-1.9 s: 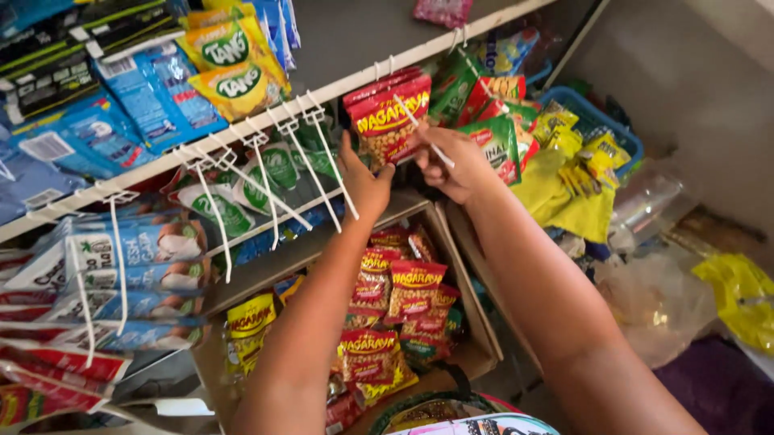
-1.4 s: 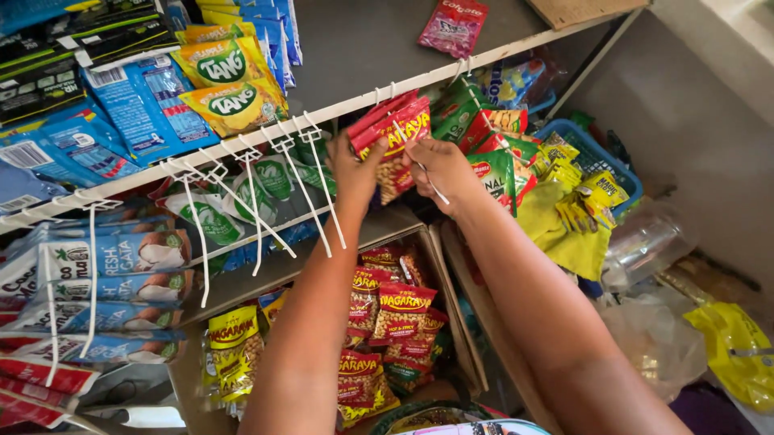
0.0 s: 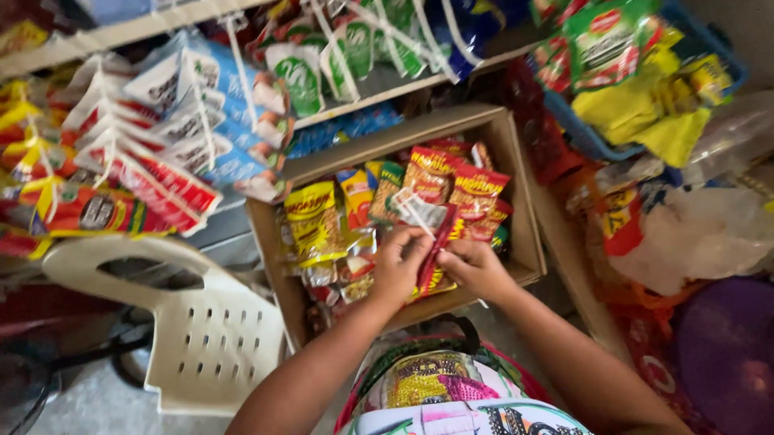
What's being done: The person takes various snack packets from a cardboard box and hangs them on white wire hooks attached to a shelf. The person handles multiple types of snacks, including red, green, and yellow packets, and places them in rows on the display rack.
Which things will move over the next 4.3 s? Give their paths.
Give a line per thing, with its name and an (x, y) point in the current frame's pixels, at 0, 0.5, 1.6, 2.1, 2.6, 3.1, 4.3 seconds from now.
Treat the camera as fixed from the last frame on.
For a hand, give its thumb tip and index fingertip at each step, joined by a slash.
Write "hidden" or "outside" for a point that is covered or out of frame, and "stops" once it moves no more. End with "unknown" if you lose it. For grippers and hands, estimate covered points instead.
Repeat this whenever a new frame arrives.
bunch of red Nagaraya packets: (429, 248) (316, 263) (307, 295) (285, 302) stops
white wire hook: (417, 217) (276, 247) (292, 243) (275, 199) (176, 87) (136, 77) (172, 78)
left hand: (429, 239)/(431, 234) (296, 249)/(299, 250) (292, 251)/(292, 250) (286, 166)/(293, 164) (224, 51)/(241, 50) (206, 53)/(219, 54) (217, 60)/(227, 70)
right hand: (440, 257)/(454, 274) (310, 254)/(319, 255) (315, 293)/(314, 287) (315, 223)/(301, 241) (242, 141)/(228, 169) (216, 130)/(205, 164) (224, 153)/(217, 139)

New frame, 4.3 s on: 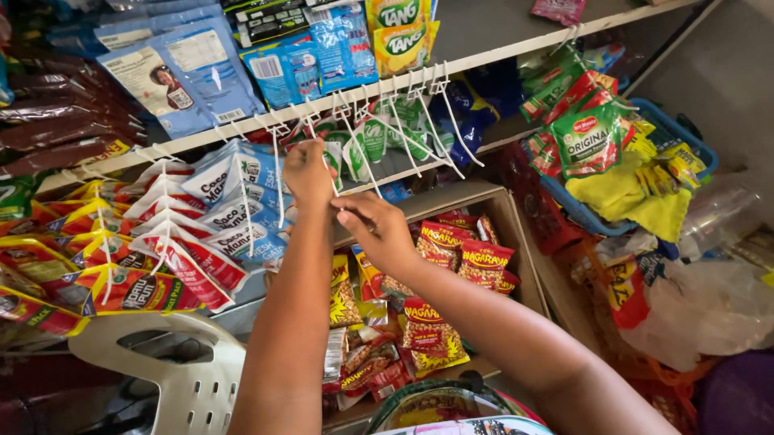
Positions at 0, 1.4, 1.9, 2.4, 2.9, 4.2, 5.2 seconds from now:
white wire hook: (324, 163) (432, 145) stops
green Del Monte Original sauce pouch: (587, 141) (651, 126) (651, 138) (701, 151) (635, 208) (364, 300) hidden
green Del Monte Original sauce pouch: hidden hidden hidden (573, 130) (573, 130) (573, 130) (597, 132)
left hand: (316, 140)/(321, 147) (599, 166)/(593, 143) (616, 138)/(609, 113) (665, 143)/(655, 125) (609, 233)/(577, 179) (372, 321)/(362, 303) (573, 162)/(571, 143)
right hand: (343, 217)/(335, 205) (655, 143)/(663, 128) (636, 129)/(647, 119) (688, 128)/(684, 124) (645, 181)/(640, 185) (390, 312)/(386, 297) (637, 132)/(647, 115)

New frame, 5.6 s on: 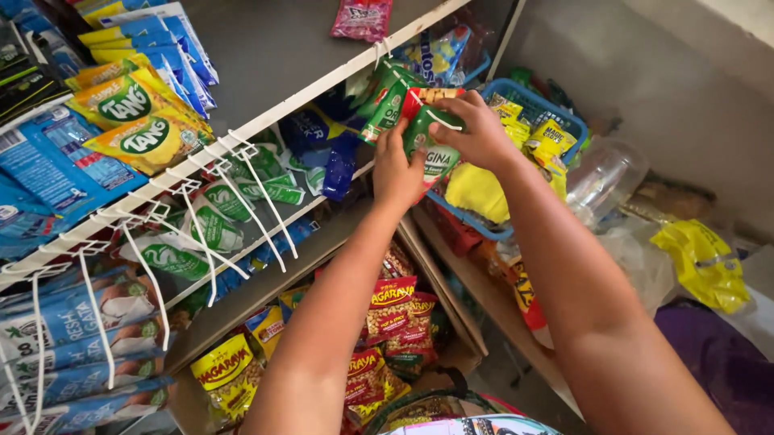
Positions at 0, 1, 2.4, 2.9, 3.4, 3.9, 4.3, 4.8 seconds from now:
green Del Monte Original sauce pouch: (435, 151) (456, 172) (309, 381) (256, 391) (238, 386) (223, 394) (234, 400) (234, 400)
left hand: (422, 149)/(404, 119) (441, 144)/(432, 138) (315, 381)/(314, 357) (238, 392)/(247, 386) (267, 403)/(221, 382) (270, 391)/(233, 369) (329, 307)/(325, 286) (390, 183)/(382, 162)
right hand: (434, 131)/(438, 101) (456, 135)/(455, 125) (287, 337)/(286, 312) (267, 413)/(264, 381) (286, 408)/(256, 385) (285, 393)/(273, 374) (346, 293)/(339, 286) (441, 150)/(441, 140)

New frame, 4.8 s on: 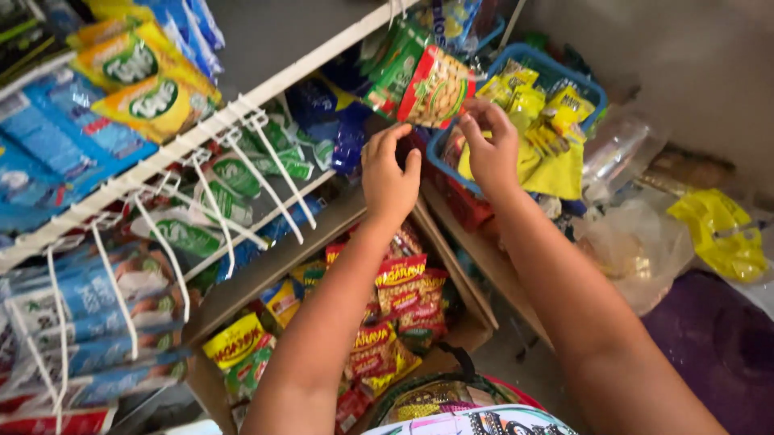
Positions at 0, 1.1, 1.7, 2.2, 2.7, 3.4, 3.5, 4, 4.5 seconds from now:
red and green mushroom pouch: (435, 91) (450, 125) (470, 137) (468, 156) (368, 272) (226, 337) (222, 340) (222, 344) (244, 360)
left hand: (415, 150)/(408, 128) (436, 112)/(423, 97) (451, 113)/(439, 105) (451, 131)/(435, 126) (357, 257)/(340, 258) (202, 343)/(175, 340) (210, 355)/(168, 344) (251, 380)/(224, 346) (304, 304)/(288, 275)
right hand: (465, 118)/(464, 108) (447, 79)/(448, 83) (458, 88)/(455, 89) (455, 105)/(461, 106) (354, 232)/(358, 236) (277, 374)/(254, 347) (268, 375)/(251, 347) (269, 363)/(261, 340) (316, 304)/(311, 284)

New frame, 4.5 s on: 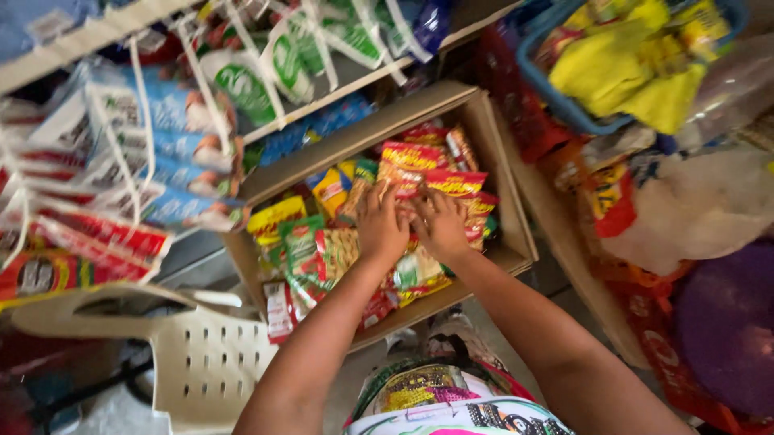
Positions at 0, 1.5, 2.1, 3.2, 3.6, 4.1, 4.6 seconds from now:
green pineapple tidbits pouches: hidden outside outside (605, 9) (643, 35) (674, 55) (674, 93)
white wire hook: outside outside outside outside outside outside (577, 22)
left hand: (403, 215)/(394, 181) outside outside outside outside outside (628, 47)/(615, 50)
right hand: (413, 218)/(412, 197) outside outside outside (620, 4)/outside (644, 8)/(643, 8) (638, 51)/(638, 52)

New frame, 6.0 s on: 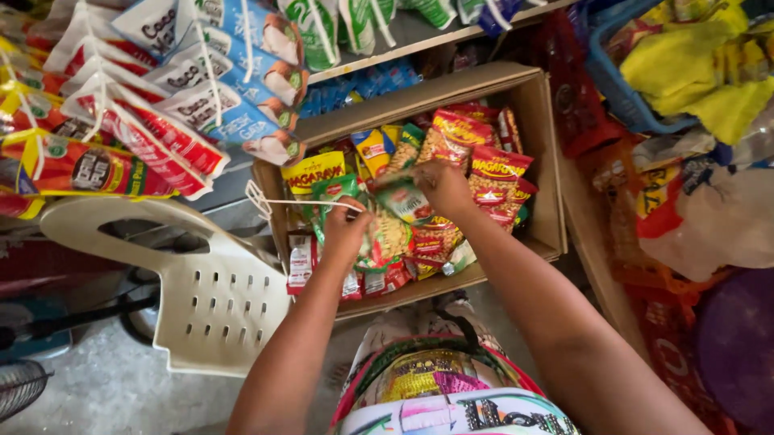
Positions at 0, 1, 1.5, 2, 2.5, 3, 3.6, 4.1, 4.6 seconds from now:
green pineapple tidbits pouches: (403, 197) (411, 236) (417, 249) stops
white wire hook: (302, 202) (350, 204) (392, 166) (477, 160) (547, 62) outside outside outside outside
left hand: (369, 215)/(364, 215) (389, 213)/(383, 214) (422, 210)/(416, 210) (471, 219)/(460, 217) (610, 120)/(610, 103) outside (596, 17)/outside (340, 167)/(336, 160) (213, 168)/(154, 132)
right hand: (419, 181)/(414, 172) (386, 222)/(384, 208) (444, 204)/(435, 186) (479, 165)/(474, 172) (556, 65)/(545, 74) outside (544, 8)/(522, 11) (407, 135)/(406, 149) (224, 136)/(226, 104)

